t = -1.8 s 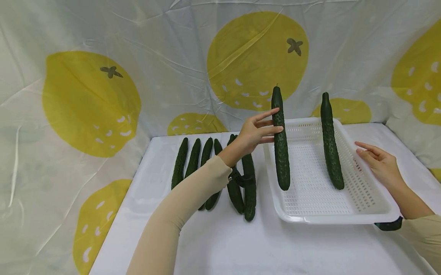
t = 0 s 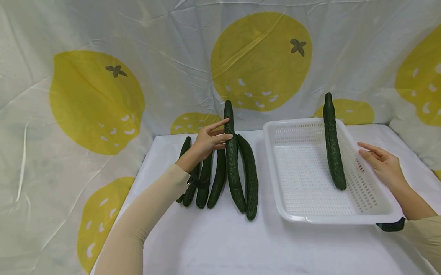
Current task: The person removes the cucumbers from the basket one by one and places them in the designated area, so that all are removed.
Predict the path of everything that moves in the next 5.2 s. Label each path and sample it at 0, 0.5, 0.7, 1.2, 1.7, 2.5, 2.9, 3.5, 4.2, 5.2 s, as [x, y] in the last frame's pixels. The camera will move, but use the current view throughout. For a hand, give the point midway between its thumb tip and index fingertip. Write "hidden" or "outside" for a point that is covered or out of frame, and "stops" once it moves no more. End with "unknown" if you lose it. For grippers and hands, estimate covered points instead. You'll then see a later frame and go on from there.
slender dark green cucumber: [231, 144] [215, 147] [210, 148] [197, 150] [183, 152] [171, 157] [166, 163] [168, 167] stops
left hand: [225, 127] [209, 129] [205, 131] [191, 134] [178, 136] [166, 143] [163, 149] [165, 153] [167, 156] [168, 156]

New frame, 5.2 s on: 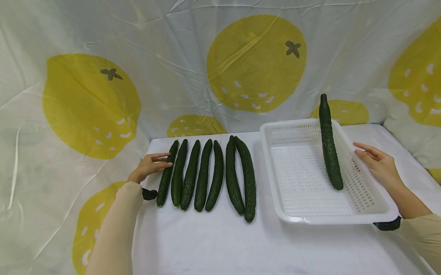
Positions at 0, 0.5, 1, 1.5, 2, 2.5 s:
left hand: [165, 159] [165, 143] [184, 124] [219, 116] [262, 113] [297, 119]

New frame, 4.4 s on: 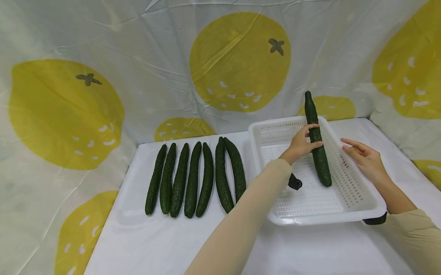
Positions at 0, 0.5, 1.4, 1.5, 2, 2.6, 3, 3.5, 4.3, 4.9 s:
thick dark green cucumber with narrow neck: [316, 139] [315, 139] [324, 134] [327, 133] [326, 129] [308, 129] [295, 129] [275, 132] [245, 138] [223, 143]
left hand: [318, 134] [317, 133] [325, 124] [326, 123] [326, 118] [308, 116] [295, 116] [274, 118] [242, 126] [219, 133]

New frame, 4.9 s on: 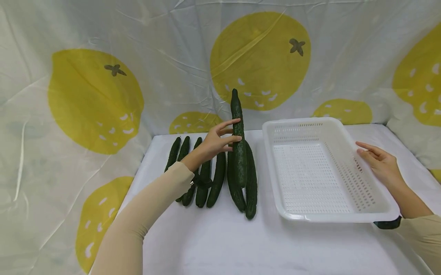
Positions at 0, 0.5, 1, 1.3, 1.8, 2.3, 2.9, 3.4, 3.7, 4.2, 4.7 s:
thick dark green cucumber with narrow neck: [238, 138] [223, 142] [213, 145] [204, 145] [188, 146] [171, 147] [157, 153] [154, 159] [154, 164] [154, 166] [157, 168]
left hand: [235, 128] [220, 132] [210, 136] [200, 136] [183, 137] [165, 140] [151, 147] [149, 152] [151, 156] [152, 159] [154, 161]

